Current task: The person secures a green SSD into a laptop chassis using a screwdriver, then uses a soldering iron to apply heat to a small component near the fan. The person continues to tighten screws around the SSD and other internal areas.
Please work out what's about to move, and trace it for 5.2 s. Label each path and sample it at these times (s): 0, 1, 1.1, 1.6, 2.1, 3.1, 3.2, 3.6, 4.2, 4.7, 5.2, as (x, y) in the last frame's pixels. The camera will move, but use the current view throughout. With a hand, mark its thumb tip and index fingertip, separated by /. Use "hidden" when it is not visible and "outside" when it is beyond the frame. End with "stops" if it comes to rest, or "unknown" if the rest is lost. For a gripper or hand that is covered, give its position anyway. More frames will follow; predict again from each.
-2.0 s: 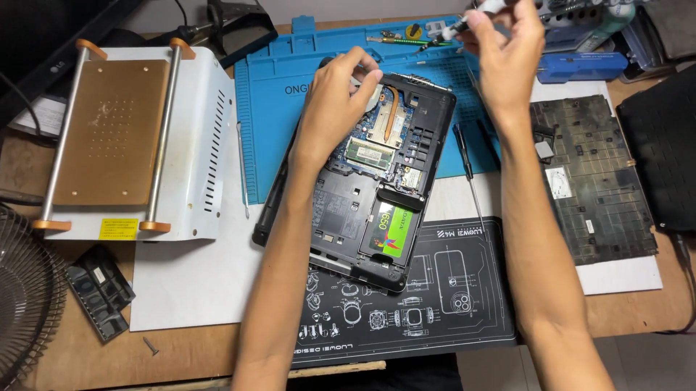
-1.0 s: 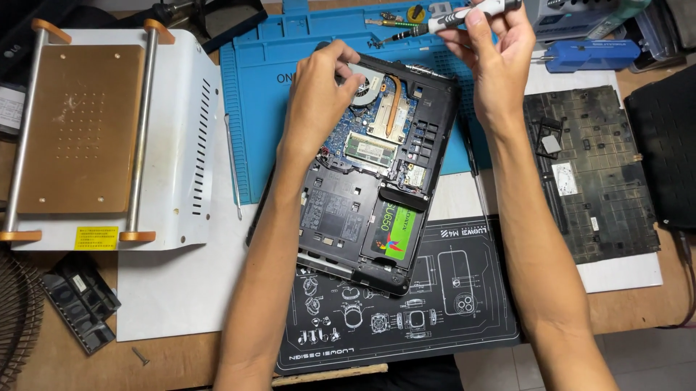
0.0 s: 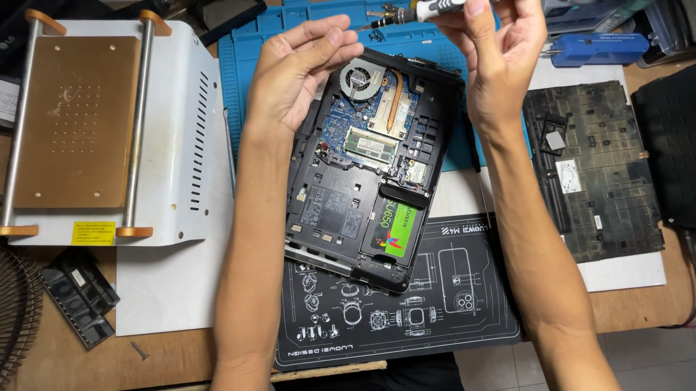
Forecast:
white and black precision screwdriver: (437, 8) (411, 11) (408, 14) (377, 44) (367, 50) (351, 42) (360, 38) (347, 44) (345, 48) (351, 41) hidden
left hand: (342, 36)/(346, 22) (349, 35)/(360, 29) (350, 35)/(363, 28) (283, 12)/(305, 8) (288, 16)/(313, 8) (278, 11)/(309, 2) stops
right hand: outside (452, 5)/outside (456, 1)/outside (374, 57)/(400, 23) (367, 61)/(386, 29) (351, 44)/(364, 5) (339, 52)/(374, 20) (350, 48)/(359, 13) (343, 52)/(355, 28) (335, 59)/(359, 18) outside/(469, 9)

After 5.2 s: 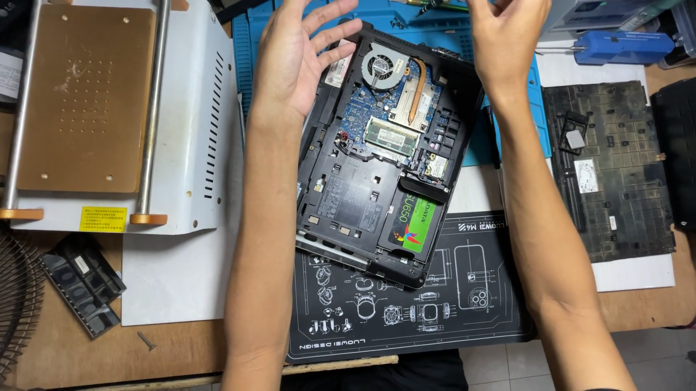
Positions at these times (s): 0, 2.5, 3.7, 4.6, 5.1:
white and black precision screwdriver: hidden hidden (502, 59) (493, 60) (483, 53)
left hand: outside (398, 36)/(392, 30) (418, 49)/(406, 56) (422, 79)/(414, 82) (430, 89)/(418, 94)

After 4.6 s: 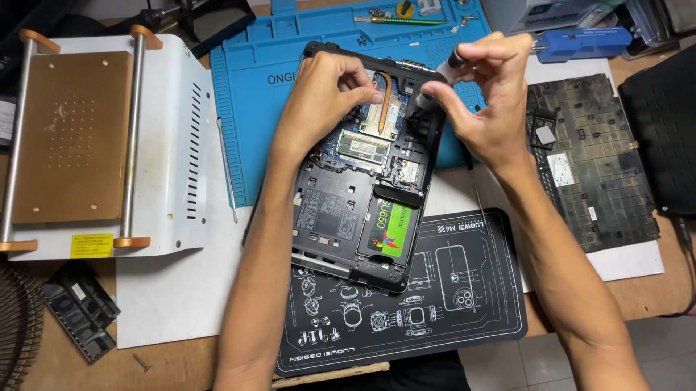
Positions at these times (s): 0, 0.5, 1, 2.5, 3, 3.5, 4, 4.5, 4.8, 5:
white and black precision screwdriver: (444, 75) (433, 70) (429, 72) (501, 48) (493, 86) (485, 92) (478, 97) (474, 94) (460, 82) (466, 80)
left hand: (387, 96)/(378, 99) (395, 105)/(384, 110) (398, 104)/(389, 107) (422, 95)/(414, 89) (418, 77)/(407, 38) (415, 77)/(407, 44) (406, 92)/(398, 74) (349, 158)/(342, 144) (350, 165)/(340, 150) (348, 166)/(337, 154)
right hand: (427, 84)/(464, 48) (428, 81)/(456, 49) (426, 82)/(448, 51) (511, 42)/(596, 19) (496, 84)/(539, 62) (486, 93)/(522, 71) (463, 101)/(511, 80) (460, 90)/(505, 77) (455, 77)/(497, 62) (456, 65)/(499, 51)

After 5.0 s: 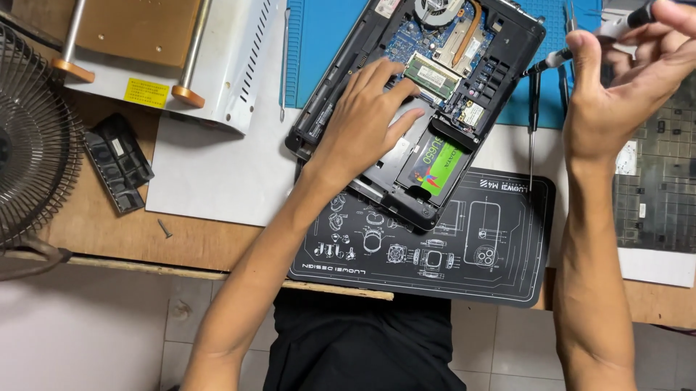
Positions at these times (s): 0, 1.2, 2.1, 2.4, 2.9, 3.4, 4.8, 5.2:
white and black precision screwdriver: (596, 41) (215, 149) (181, 192) (270, 235) (371, 229) (366, 229) (379, 197) (414, 166)
black plastic cover strip: (117, 164) (117, 164) (113, 220) (205, 245) (328, 208) (340, 192) (335, 179) (362, 199)
left hand: (423, 112)/(413, 97) (209, 157)/(200, 159) (134, 226)/(127, 220) (195, 251)/(207, 247) (316, 203)/(314, 213) (313, 197)/(302, 178) (331, 191)/(299, 133) (356, 151)/(325, 93)
right hand: (588, 22)/(658, 9) (227, 161)/(215, 142) (189, 200)/(161, 179) (279, 244)/(250, 220) (347, 250)/(354, 203) (361, 228)/(365, 194) (372, 213)/(384, 181) (424, 194)/(413, 156)

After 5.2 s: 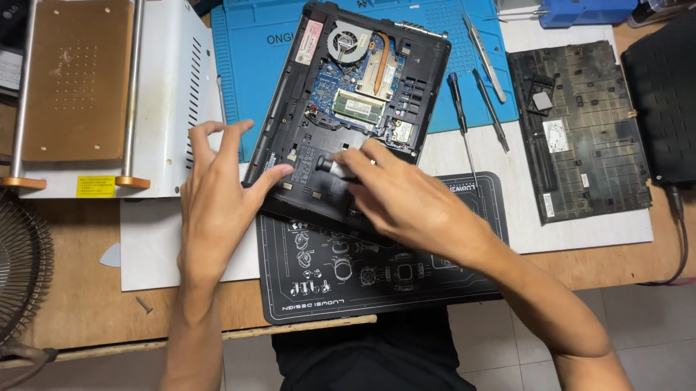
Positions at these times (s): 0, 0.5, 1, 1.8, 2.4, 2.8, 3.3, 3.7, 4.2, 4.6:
white and black precision screwdriver: (343, 171) (588, 81) (585, 83) (500, 34) (496, 38) (488, 40) (479, 62) (483, 63) (491, 65) (480, 68)
small gray card insert: (542, 101) (545, 95) (547, 89) (459, 59) (458, 67) (451, 70) hidden hidden hidden hidden
left hand: (291, 169)/(251, 125) (341, 148)/(325, 117) (378, 132)/(361, 102) (384, 69)/(367, 50) (326, 43)/(316, 29) (314, 49)/(300, 40) (309, 57)/(293, 43) (312, 55)/(294, 40) (316, 56)/(302, 36) (314, 51)/(303, 38)
right hand: (359, 194)/(339, 162) (541, 85)/(569, 93) (543, 95)/(561, 98) (469, 54)/(469, 50) (466, 63)/(468, 61) (454, 64)/(457, 62) (458, 77)/(455, 75) (459, 77)/(452, 71) (460, 75)/(457, 68) (455, 78)/(450, 69)

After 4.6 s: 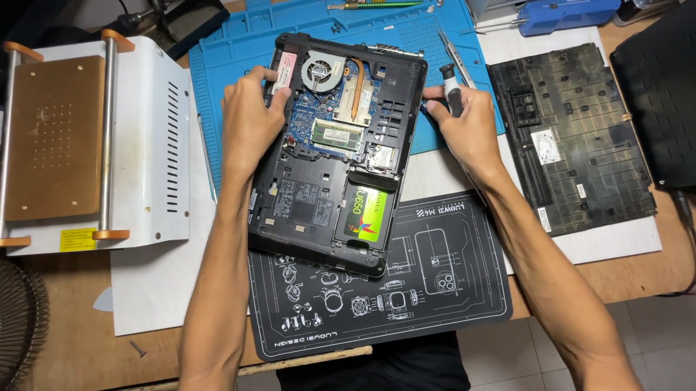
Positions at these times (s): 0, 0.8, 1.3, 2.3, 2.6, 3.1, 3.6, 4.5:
white and black precision screwdriver: (452, 91) (443, 100) (451, 100) (454, 101) (451, 103) (451, 102) (457, 99) (558, 106)
black plastic cover strip: (291, 245) (295, 256) (288, 254) stops
left hand: (287, 91)/(277, 78) (406, 76)/(418, 84) (407, 76)/(416, 90) (416, 78)/(430, 91) (414, 78)/(425, 94) (415, 81)/(422, 94) (414, 87)/(419, 100) (439, 128)/(440, 109)
right hand: (429, 103)/(424, 95) (418, 112)/(419, 91) (421, 112)/(421, 95) (420, 115)/(421, 98) (419, 117)/(419, 99) (418, 118)/(420, 101) (432, 93)/(421, 101) (523, 114)/(543, 117)

